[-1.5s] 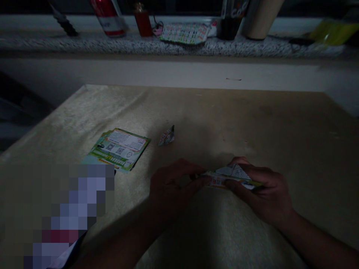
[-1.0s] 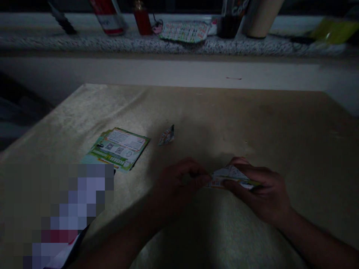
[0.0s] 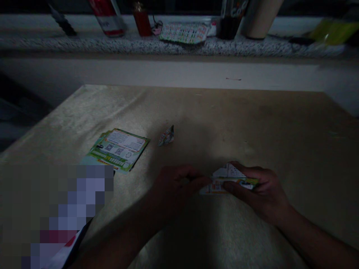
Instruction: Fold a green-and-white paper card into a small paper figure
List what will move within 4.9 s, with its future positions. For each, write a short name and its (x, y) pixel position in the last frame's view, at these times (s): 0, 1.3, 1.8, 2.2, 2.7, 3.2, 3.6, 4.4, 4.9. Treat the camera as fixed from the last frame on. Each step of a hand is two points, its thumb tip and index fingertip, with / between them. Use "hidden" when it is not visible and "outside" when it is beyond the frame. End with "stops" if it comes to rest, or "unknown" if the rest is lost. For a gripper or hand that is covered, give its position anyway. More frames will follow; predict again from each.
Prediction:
folded green-and-white paper card: (227, 179) (225, 192) (224, 185) (218, 177) (211, 178) (210, 181) (207, 184) (210, 193) (210, 196)
left hand: (207, 178)/(205, 185) (212, 200)/(205, 216) (202, 176)/(202, 197) (202, 175)/(199, 192) (214, 180)/(212, 183) (210, 178)/(209, 184) (212, 181)/(212, 185) (215, 190)/(212, 199) (217, 193)/(213, 200)
right hand: (223, 184)/(223, 190) (224, 201)/(221, 203) (223, 191)/(216, 187) (226, 179)/(227, 188) (224, 180)/(225, 187) (231, 182)/(228, 179) (225, 185)/(220, 181) (223, 193)/(227, 204) (221, 194)/(234, 213)

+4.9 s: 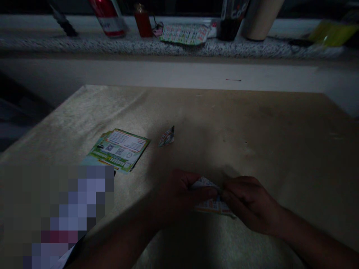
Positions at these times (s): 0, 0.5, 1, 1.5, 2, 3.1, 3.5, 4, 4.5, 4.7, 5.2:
folded green-and-white paper card: (210, 197) (212, 195) (215, 194) (220, 182) (232, 209) (212, 178) (205, 178) (205, 177) (205, 174) stops
left hand: (217, 193)/(213, 200) (219, 190)/(217, 197) (219, 187)/(219, 192) (202, 173)/(201, 162) (217, 189)/(218, 181) (194, 186)/(197, 178) (190, 185)/(191, 183) (193, 187)/(194, 188) (194, 180)/(199, 174) (195, 177)/(197, 176) (195, 174)/(197, 173)
right hand: (221, 194)/(235, 213) (221, 189)/(228, 218) (226, 191)/(238, 220) (238, 182)/(235, 206) (227, 187)/(217, 185) (225, 174)/(218, 174) (217, 192)/(217, 185) (220, 190)/(216, 191) (218, 183)/(216, 182) (216, 180)/(217, 181) (215, 176)/(214, 177)

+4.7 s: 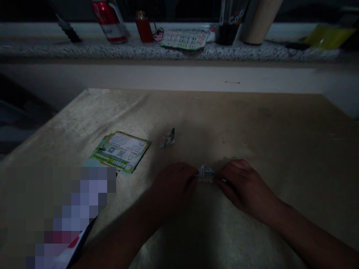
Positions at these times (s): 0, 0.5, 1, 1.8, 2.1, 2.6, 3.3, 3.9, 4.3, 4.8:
left hand: (195, 179)/(198, 177) (196, 176)/(197, 174) (194, 177)/(197, 175) (197, 174)/(197, 175) (196, 173)/(197, 174) (196, 174)/(197, 174) (197, 173)/(197, 174) (197, 173)/(197, 174) (204, 179)/(206, 177) (204, 182)/(205, 181)
right hand: (216, 181)/(217, 182) (215, 177)/(214, 178) (215, 178)/(213, 179) (215, 178)/(214, 180) (215, 177)/(213, 178) (215, 178)/(208, 173) stops

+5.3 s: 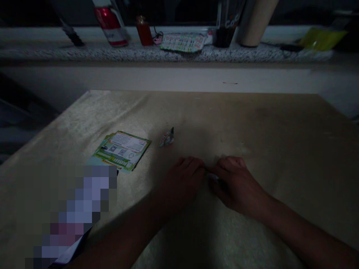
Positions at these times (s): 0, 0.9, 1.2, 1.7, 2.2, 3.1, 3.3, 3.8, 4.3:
folded green-and-white paper card: (210, 175) (212, 182) (213, 188) (212, 188) (211, 186) (210, 193) (209, 195) (205, 199) (206, 203)
left hand: (203, 176)/(204, 176) (208, 186)/(209, 187) (210, 190)/(213, 191) (210, 186)/(206, 192) (209, 187)/(204, 191) (213, 189)/(212, 194) (214, 186)/(213, 191) (215, 188)/(211, 196) (218, 190)/(213, 199)
right hand: (212, 181)/(205, 174) (218, 189)/(210, 180) (218, 190)/(213, 191) (217, 187)/(220, 192) (216, 186)/(216, 189) (218, 187)/(218, 195) (225, 177)/(224, 192) (224, 185)/(222, 199) (219, 197)/(219, 202)

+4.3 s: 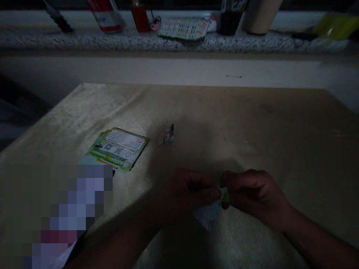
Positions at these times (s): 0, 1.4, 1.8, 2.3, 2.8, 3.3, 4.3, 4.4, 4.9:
folded green-and-white paper card: (210, 207) (221, 214) (221, 207) (214, 192) (227, 170) (226, 171) (232, 178) stops
left hand: (223, 193)/(216, 202) (225, 204)/(214, 218) (224, 195)/(218, 208) (216, 176)/(214, 188) (213, 179)/(207, 170) (214, 182)/(214, 181) (216, 184)/(215, 189) (218, 184)/(216, 191) (218, 182)/(212, 192)
right hand: (223, 200)/(224, 206) (230, 198)/(243, 209) (226, 196)/(240, 200) (220, 188)/(231, 199) (232, 167)/(236, 181) (222, 180)/(224, 187) (226, 175)/(231, 189) (227, 174)/(232, 190) (227, 170)/(229, 182)

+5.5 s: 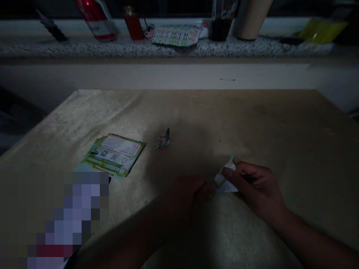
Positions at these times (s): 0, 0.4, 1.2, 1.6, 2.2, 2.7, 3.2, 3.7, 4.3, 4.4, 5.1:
folded green-and-white paper card: (227, 178) (228, 175) (232, 174) (230, 174) (230, 171) (222, 167) (217, 165) (217, 168) (209, 179) (208, 180) (210, 182)
left hand: (216, 185)/(202, 203) (214, 186)/(215, 202) (211, 189)/(211, 190) (211, 188)/(201, 189) (210, 185)/(211, 194) (209, 182)/(209, 193) (209, 185)/(213, 194) (207, 184)/(208, 199) (203, 172)/(212, 164) (203, 173)/(210, 162) (209, 184)/(212, 174)
right hand: (224, 171)/(228, 184) (220, 184)/(222, 196) (216, 184)/(218, 190) (213, 189)/(220, 198) (213, 188)/(221, 198) (212, 187)/(214, 192) (219, 177)/(218, 186) (223, 170)/(219, 189) (217, 174)/(213, 193) (215, 175)/(214, 193) (210, 193)/(210, 185)

